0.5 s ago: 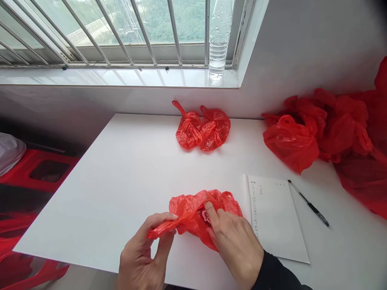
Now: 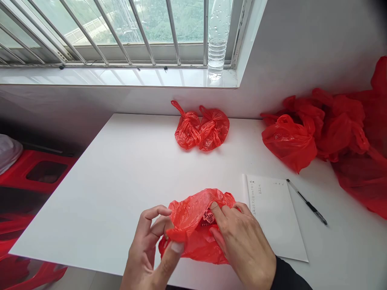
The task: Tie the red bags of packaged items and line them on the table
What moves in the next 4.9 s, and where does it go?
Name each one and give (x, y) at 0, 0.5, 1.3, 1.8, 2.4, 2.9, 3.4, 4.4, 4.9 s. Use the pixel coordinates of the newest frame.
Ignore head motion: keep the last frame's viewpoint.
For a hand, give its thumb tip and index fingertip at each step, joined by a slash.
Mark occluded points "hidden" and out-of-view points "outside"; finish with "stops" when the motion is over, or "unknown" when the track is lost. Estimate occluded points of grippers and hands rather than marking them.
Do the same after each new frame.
red plastic bag of packaged snacks: (200, 226) (204, 223) (199, 227) (199, 200) (203, 224) (203, 223) (206, 226) stops
left hand: (177, 229)/(169, 215) (181, 226)/(179, 229) (175, 218)/(177, 219) unknown
right hand: (224, 223)/(210, 207) (209, 226)/(199, 227) (206, 225)/(204, 225) (206, 216)/(209, 219) (229, 215)/(218, 220) (212, 225)/(208, 226) (240, 221)/(229, 225) (238, 224)/(230, 229) (229, 217)/(228, 221)

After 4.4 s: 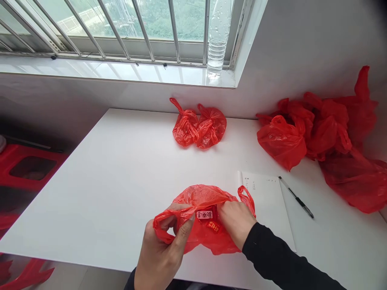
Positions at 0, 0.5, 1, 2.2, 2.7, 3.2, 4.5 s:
left hand: (194, 218)/(197, 223) (194, 221)/(199, 217) (194, 218)/(199, 216) (190, 212)/(194, 217) (191, 210)/(193, 218) (190, 210)/(191, 217) (193, 212)/(192, 222)
right hand: (233, 217)/(224, 223) (224, 212)/(223, 215) (223, 226)/(219, 228) (216, 213)/(213, 216) (223, 207)/(216, 213) (219, 217)/(213, 213) (211, 216)/(211, 219)

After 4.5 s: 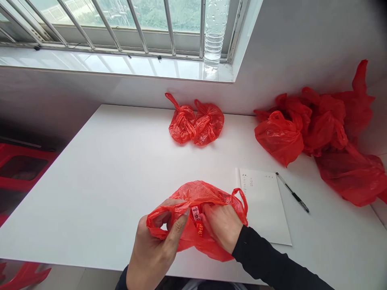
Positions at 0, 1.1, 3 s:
left hand: (190, 211)/(189, 221) (195, 217)/(198, 224) (194, 214)/(197, 220)

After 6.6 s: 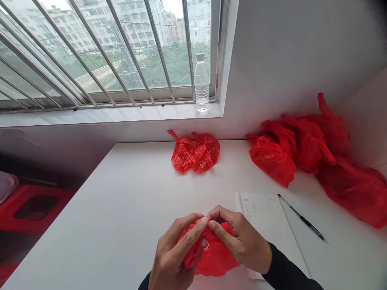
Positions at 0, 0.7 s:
red plastic bag of packaged snacks: (212, 248) (209, 240)
left hand: (198, 240)/(210, 221) (208, 255)/(211, 228)
right hand: (209, 224)/(206, 230) (218, 243)/(217, 241)

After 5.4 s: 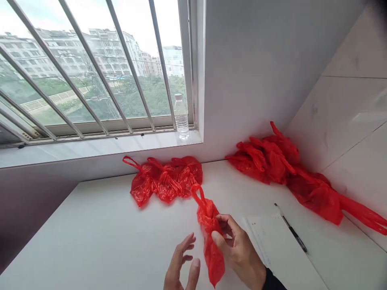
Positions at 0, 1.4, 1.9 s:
red plastic bag of packaged items: (211, 238) (203, 253) (210, 257)
right hand: (216, 230)/(213, 223) (227, 243)/(230, 251) (238, 240)/(240, 251)

